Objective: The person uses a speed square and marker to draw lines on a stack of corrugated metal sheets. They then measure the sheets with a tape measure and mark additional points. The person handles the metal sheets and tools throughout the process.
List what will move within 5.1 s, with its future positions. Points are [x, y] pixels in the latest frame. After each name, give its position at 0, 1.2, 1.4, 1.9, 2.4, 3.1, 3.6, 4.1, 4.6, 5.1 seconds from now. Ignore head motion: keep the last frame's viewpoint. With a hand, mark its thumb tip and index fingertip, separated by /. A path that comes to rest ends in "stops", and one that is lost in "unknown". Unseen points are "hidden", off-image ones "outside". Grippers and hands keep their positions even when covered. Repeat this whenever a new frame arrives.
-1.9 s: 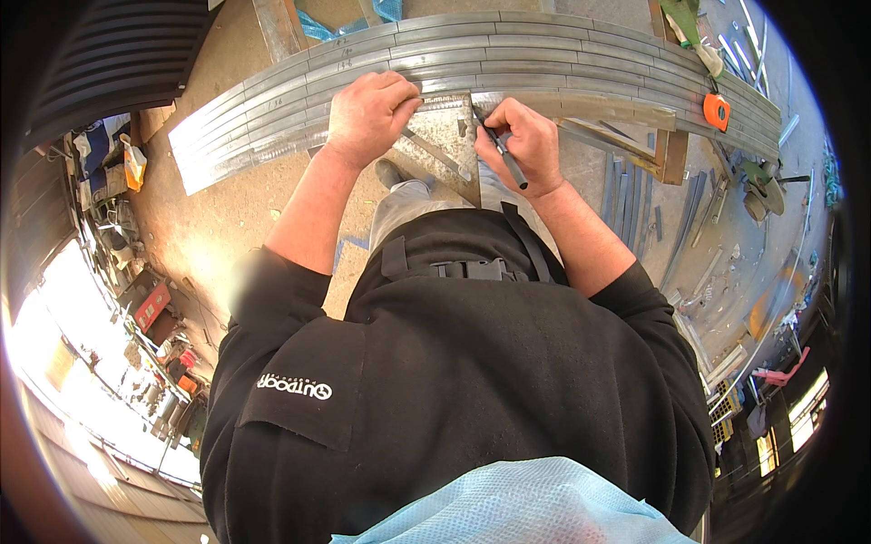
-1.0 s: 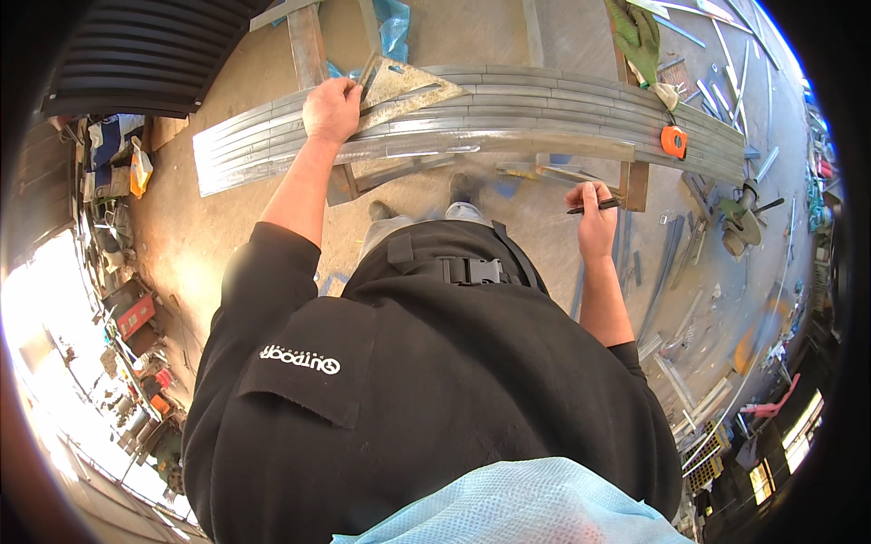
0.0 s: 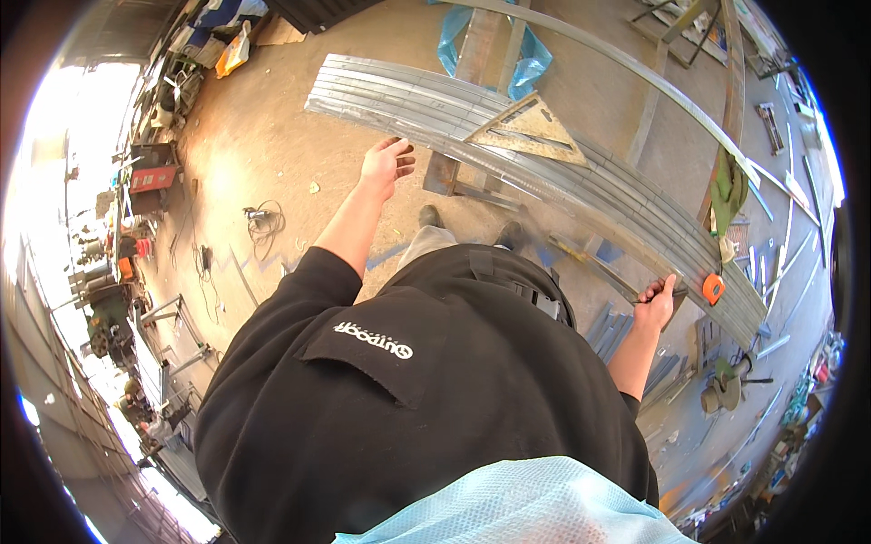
black marker pen: [659, 294] [653, 282] [651, 235] [491, 52] [294, 8] [194, 52] [166, 75] [145, 99] [148, 101] [153, 105]
galvanized metal tube with marker lines: [510, 178] [391, 191] [332, 192] [255, 205] [220, 190] [181, 164] [160, 159] [150, 163] [146, 179] [143, 186]
left hand: [403, 141]/[405, 142] [330, 195]/[332, 183] [280, 215]/[280, 202] [209, 253]/[203, 238] [204, 255]/[201, 248] [188, 249]/[189, 243] [171, 246]/[171, 241] [174, 252]/[176, 247] [156, 234]/[158, 231] [145, 231]/[148, 227]
right hand: [674, 275]/[661, 281] [682, 265]/[668, 266] [669, 212]/[652, 215] [481, 11]/[477, 29] outside/[285, 7] [188, 49]/[189, 55] [163, 74]/[163, 77] [142, 103]/[143, 103] [148, 105]/[147, 103] [151, 103]/[151, 108]

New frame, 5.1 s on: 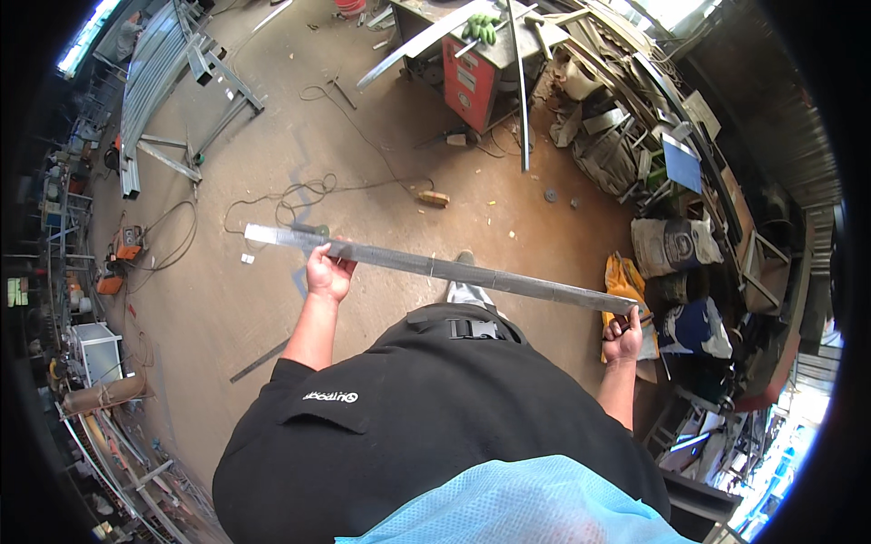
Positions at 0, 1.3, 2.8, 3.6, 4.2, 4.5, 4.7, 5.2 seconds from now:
black marker pen: [626, 326] [471, 61] [547, 61] [469, 59] [355, 148] [320, 214] [304, 266] [270, 405]
galvanized metal tube with marker lines: [442, 269] [378, 87] [436, 49] [426, 50] hidden hidden hidden hidden
left hand: [323, 244]/[337, 237] [299, 166]/[303, 158] [409, 72]/[419, 76] [389, 214]/[387, 228] [516, 349]/[527, 347] [496, 320]/[504, 315] [478, 354]/[487, 350] [482, 388]/[492, 378]
right hand: [636, 305]/[627, 306] [478, 31]/[478, 41] [540, 50]/[529, 61] [470, 52]/[469, 63] [359, 159]/[371, 156] [329, 224]/[340, 219] [316, 270]/[324, 264] [282, 405]/[284, 400]

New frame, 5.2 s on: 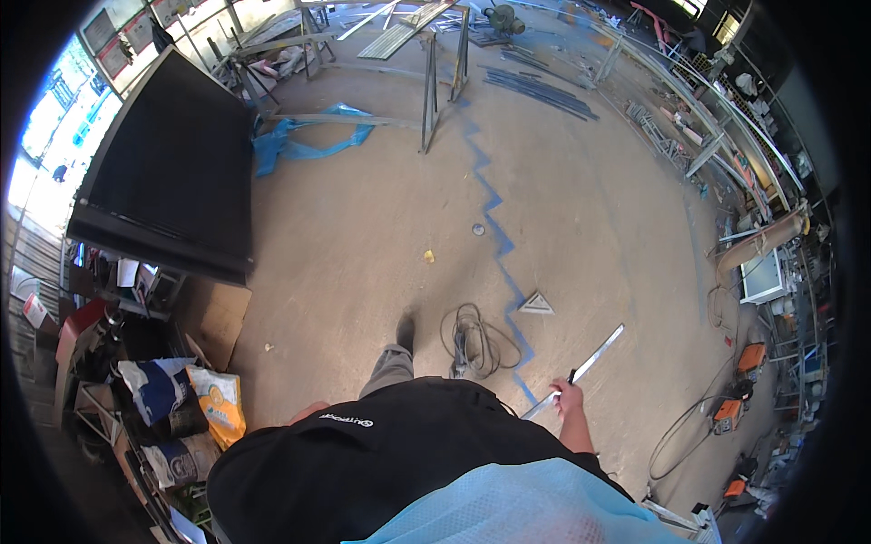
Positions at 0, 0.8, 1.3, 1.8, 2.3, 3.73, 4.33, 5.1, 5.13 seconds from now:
worn metal speed square: [412, 20] [412, 20] [412, 20] [411, 19] [406, 28] [364, 44] [322, 46] stops
black marker pen: [569, 379] [577, 236] [572, 168] [575, 128] [575, 99] hidden hidden hidden hidden
left hand: [342, 413]/[334, 416] [398, 185]/[393, 188] [414, 101]/[408, 106] [407, 39]/[398, 46] [391, 44]/[385, 49] [351, 60]/[348, 65] [324, 61]/[322, 68] [317, 56]/[313, 65] [316, 54]/[312, 63]
right hand: [555, 381]/[553, 386] [536, 295]/[532, 304] [563, 168]/[561, 176] [563, 165]/[562, 172] [567, 99]/[567, 106] [532, 68]/[540, 71] [533, 57]/[539, 61] [539, 62]/[544, 66] [539, 63]/[544, 67]

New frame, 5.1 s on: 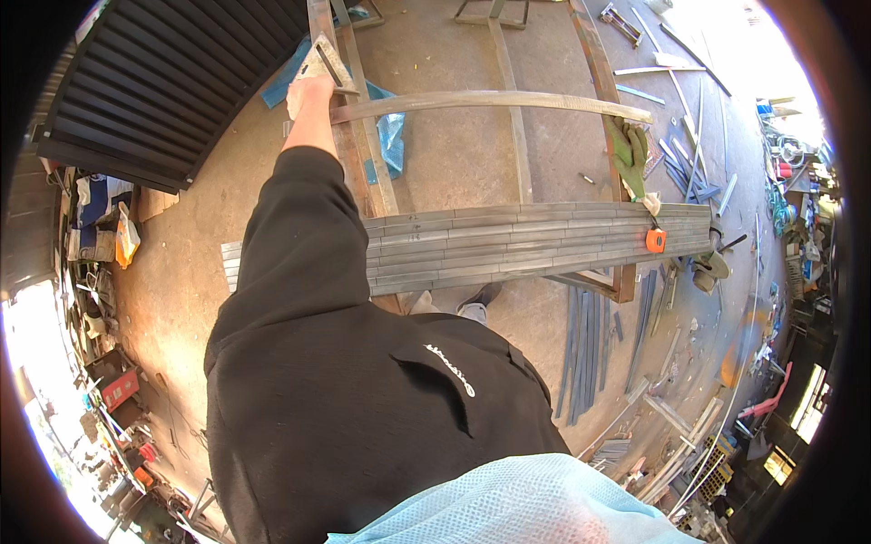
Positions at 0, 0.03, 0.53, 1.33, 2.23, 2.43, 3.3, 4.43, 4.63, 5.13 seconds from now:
black marker pen: hidden hidden [557, 422] [606, 356] [607, 320] [617, 318] [609, 306] [584, 286] stops
plain galvanized metal tube: [476, 98] [476, 98] [487, 97] [501, 151] [462, 313] [464, 307] [451, 303] [415, 289] stops
left hand: [319, 77]/[305, 87] [316, 74]/[301, 85] [442, 106]/[437, 94] [362, 192]/[357, 176] [410, 322]/[413, 313] [415, 314]/[420, 306] [296, 309]/[304, 309] [256, 296]/[259, 289] stops
right hand: [546, 419]/[538, 427] [545, 419]/[537, 427] [546, 417]/[541, 417] [597, 345]/[586, 341] [616, 295]/[606, 301] [625, 294]/[615, 301] [614, 285]/[605, 291] [589, 266]/[580, 275] stops

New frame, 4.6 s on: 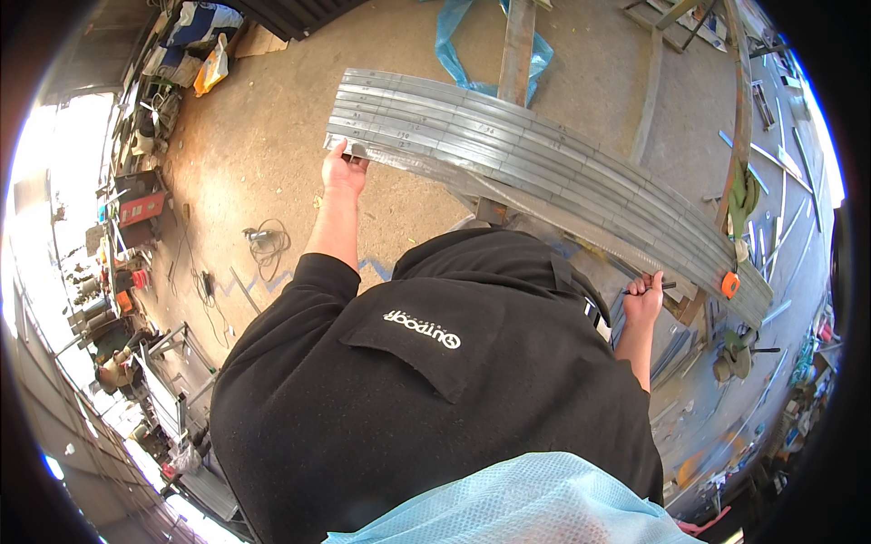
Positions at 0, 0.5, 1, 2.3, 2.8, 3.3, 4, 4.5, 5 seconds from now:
black marker pen: [649, 288] [649, 287] [648, 286] [642, 283] [654, 280] [658, 287] [657, 287] [648, 276] [646, 266]
plain galvanized metal tube: [517, 199] [517, 198] [514, 196] [542, 213] [550, 206] [513, 192] [511, 190] [536, 204] [539, 198]
left hand: [341, 140]/[347, 137] [341, 138]/[346, 134] [344, 137]/[344, 134] [325, 132]/[328, 130] [333, 127]/[335, 136] [349, 131]/[350, 144] [345, 135]/[345, 143] [324, 128]/[326, 139] [319, 121]/[314, 118]
right hand: [662, 272]/[652, 277] [661, 270]/[650, 275] [660, 270]/[649, 275] [650, 266]/[641, 271] [662, 263]/[650, 269] [667, 269]/[657, 271] [664, 268]/[654, 268] [650, 258]/[640, 261] [646, 250]/[636, 255]

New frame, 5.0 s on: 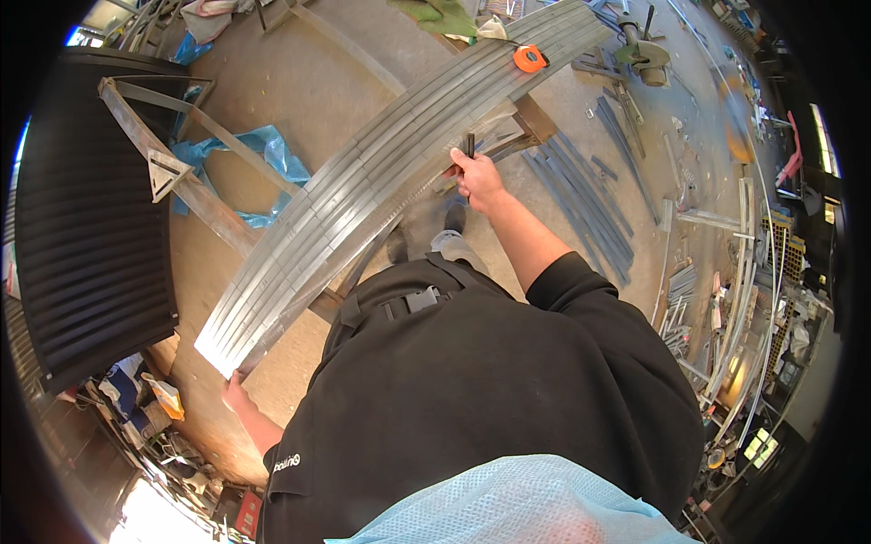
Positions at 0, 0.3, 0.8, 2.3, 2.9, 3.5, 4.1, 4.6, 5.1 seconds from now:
black marker pen: [470, 155] [473, 163] [481, 163] [479, 160] [475, 158] [459, 128] [460, 122] [480, 134] [473, 119]
plain galvanized metal tube: [361, 238] [361, 240] [363, 244] [365, 245] [368, 231] [349, 218] [340, 220] [347, 231] [339, 223]
left hand: [234, 370]/[232, 370] [234, 372]/[235, 373] [240, 376]/[237, 377] [241, 377]/[236, 377] [237, 382]/[234, 380] [223, 365]/[223, 366] [221, 357]/[216, 364] [231, 365]/[227, 370] [223, 360]/[219, 364]
right hand: [452, 149]/[453, 163] [457, 154]/[459, 169] [463, 156]/[464, 166] [463, 154]/[463, 166] [456, 153]/[456, 167] [443, 134]/[445, 146] [445, 128]/[447, 141] [458, 133]/[458, 146] [452, 123]/[453, 136]

